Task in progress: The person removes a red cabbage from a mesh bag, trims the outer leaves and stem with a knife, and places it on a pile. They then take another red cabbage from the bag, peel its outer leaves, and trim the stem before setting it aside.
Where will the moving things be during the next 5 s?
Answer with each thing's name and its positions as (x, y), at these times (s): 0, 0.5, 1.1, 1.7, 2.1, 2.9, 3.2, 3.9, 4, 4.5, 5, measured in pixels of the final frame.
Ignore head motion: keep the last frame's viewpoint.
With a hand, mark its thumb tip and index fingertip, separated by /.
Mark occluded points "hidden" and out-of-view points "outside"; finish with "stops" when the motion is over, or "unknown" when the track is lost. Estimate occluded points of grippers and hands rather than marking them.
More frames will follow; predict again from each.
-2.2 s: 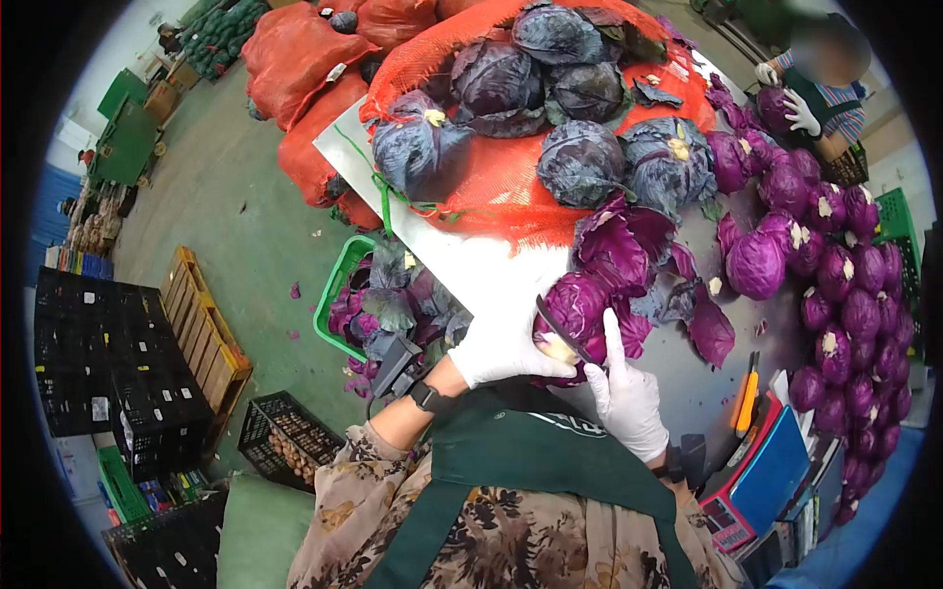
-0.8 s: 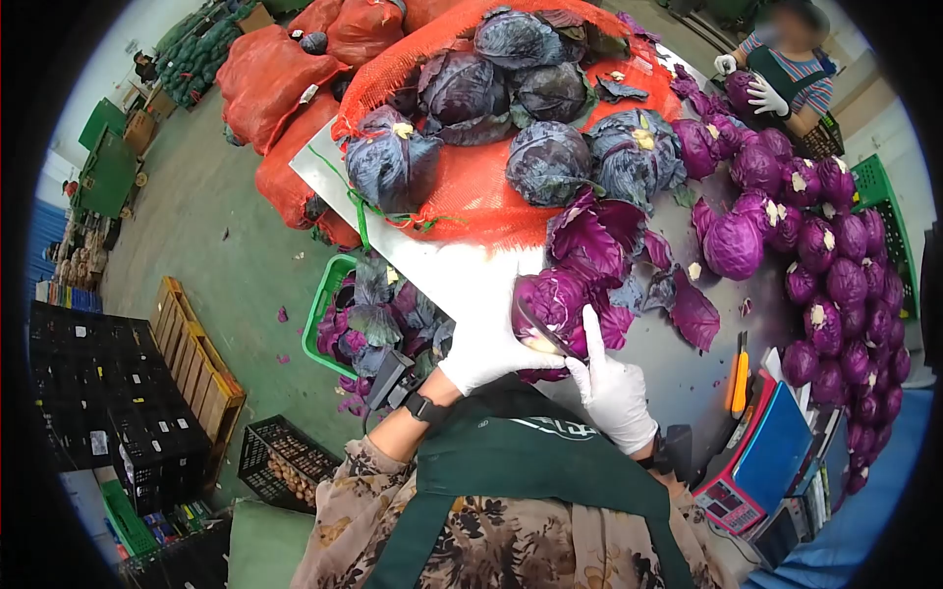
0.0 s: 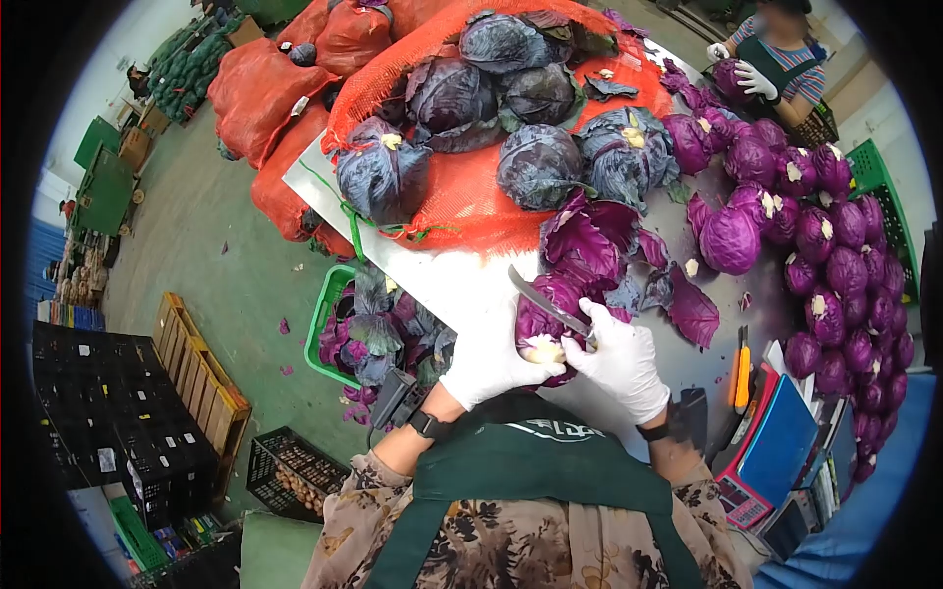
red cabbage: (553, 322) (558, 326) (564, 331) (578, 336) (576, 338) (561, 329) (560, 328) (560, 326) (558, 327) stops
curved knife with yellow handle: (558, 314) (574, 295) (579, 283) (620, 294) (601, 298) (586, 317) (581, 317) (657, 287) (608, 291) (589, 301) (646, 285)
left hand: (555, 371)/(526, 286) (560, 369)/(531, 278) (568, 376)/(557, 294) (573, 383)/(581, 307) (574, 382)/(574, 299) (560, 362)/(539, 281) (557, 365)/(544, 281) (556, 365)/(538, 281) (554, 366)/(537, 280) (561, 352)/(529, 281) (553, 372)/(541, 290)
right hand: (571, 337)/(583, 306) (573, 347)/(590, 289) (568, 326)/(586, 268) (619, 315)/(620, 299) (597, 335)/(612, 294) (595, 335)/(593, 289) (596, 338)/(590, 313) (635, 305)/(645, 272) (597, 330)/(610, 275) (594, 320)/(598, 308) (619, 310)/(639, 267)

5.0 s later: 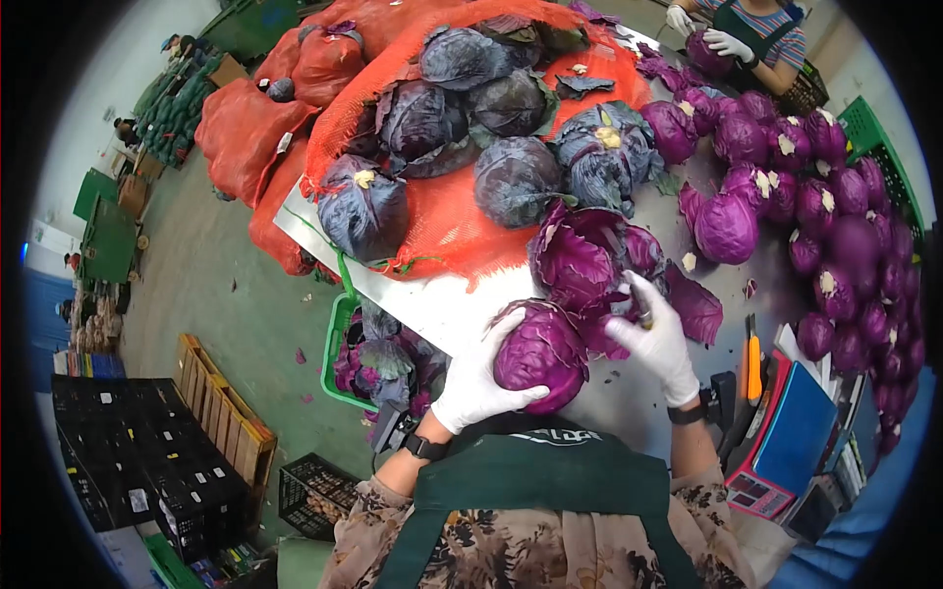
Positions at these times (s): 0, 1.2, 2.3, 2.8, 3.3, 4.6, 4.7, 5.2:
red cabbage: (539, 355) (483, 364) (481, 348) (487, 347) (463, 348) (511, 342) (505, 330) (503, 346)
curved knife with yellow handle: (634, 294) (628, 287) (547, 323) (534, 322) (575, 314) (618, 335) (650, 331) (589, 318)
left hand: (543, 395)/(522, 315) (492, 417)/(449, 326) (495, 396)/(450, 304) (506, 396)/(469, 307) (477, 388)/(419, 309) (498, 346)/(483, 303) (466, 323)/(473, 302) (442, 336)/(499, 331)
right hand: (606, 325)/(626, 275) (608, 314)/(610, 313) (550, 346)/(548, 315) (530, 355)/(537, 327) (580, 342)/(582, 322) (602, 395)/(610, 379) (627, 382)/(636, 365) (566, 368)/(588, 307)

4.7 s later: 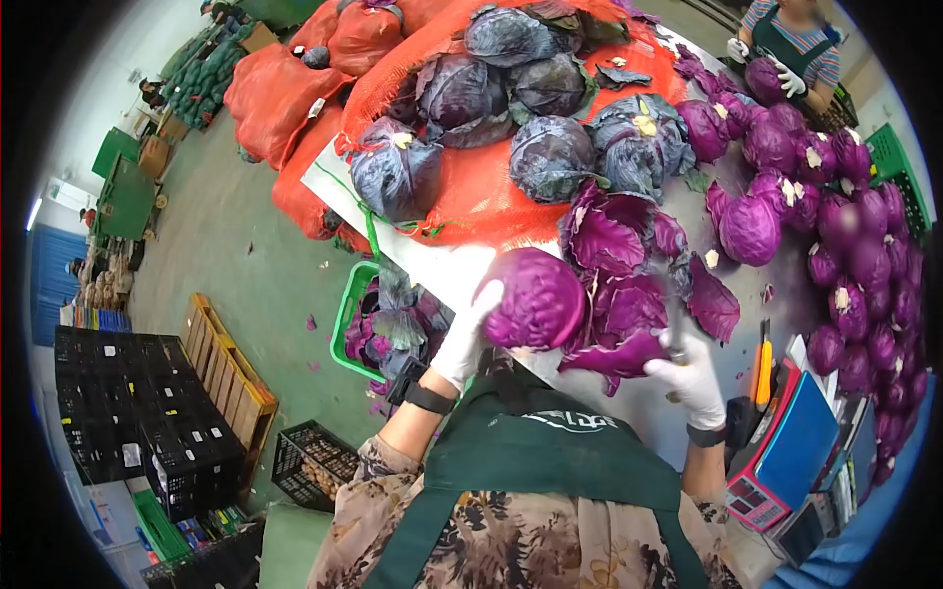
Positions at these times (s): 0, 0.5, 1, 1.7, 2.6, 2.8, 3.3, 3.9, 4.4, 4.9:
red cabbage: (530, 300) (526, 317) (501, 329) (510, 377) (492, 347) hidden hidden hidden (482, 294) (486, 310)
curved knife with yellow handle: (673, 315) (616, 294) (616, 286) (617, 309) (622, 290) (648, 302) (678, 316) (659, 255) (718, 287) (600, 283)
left hand: (494, 287)/(500, 271) (466, 300)/(523, 303) (439, 301)/(479, 289) (450, 312)/(482, 303) (451, 321)/(477, 311) unknown
right hand: (647, 364)/(657, 348) (589, 343)/(616, 283) (592, 364)/(590, 290) (606, 391)/(611, 357) (582, 364)/(596, 323) (607, 368)/(619, 352) (646, 335)/(670, 307) (617, 315)/(630, 267) (676, 313)/(678, 293) (573, 345)/(571, 300)

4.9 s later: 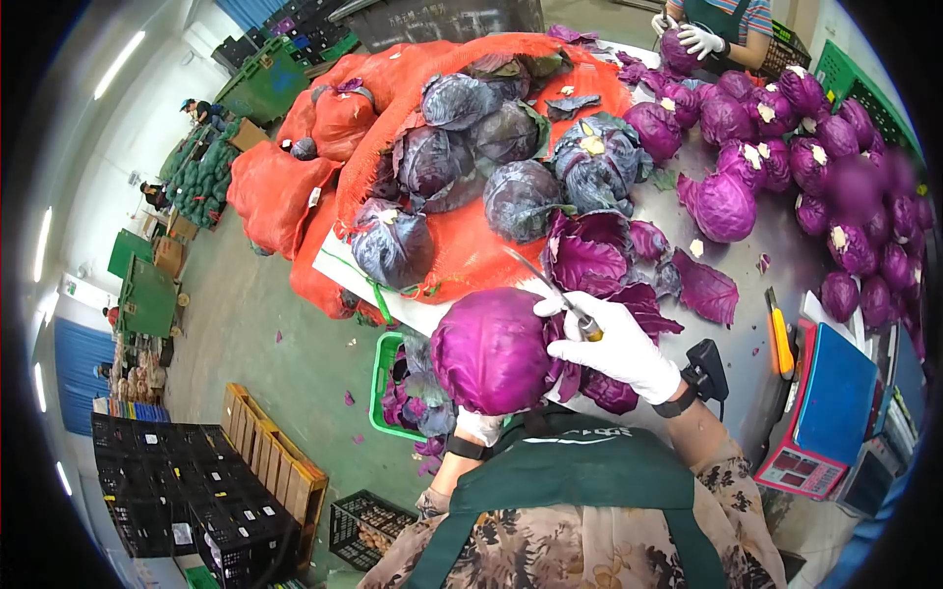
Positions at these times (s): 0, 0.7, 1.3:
red cabbage: (494, 350) (490, 336) (556, 339)
curved knife with yellow handle: (561, 297) (604, 291) (624, 377)
left hand: (519, 394)/(500, 363) (526, 390)/(500, 350) (553, 402)/(498, 273)
right hand: (549, 356)/(540, 318) (587, 348)/(584, 306) (633, 321)/(607, 345)

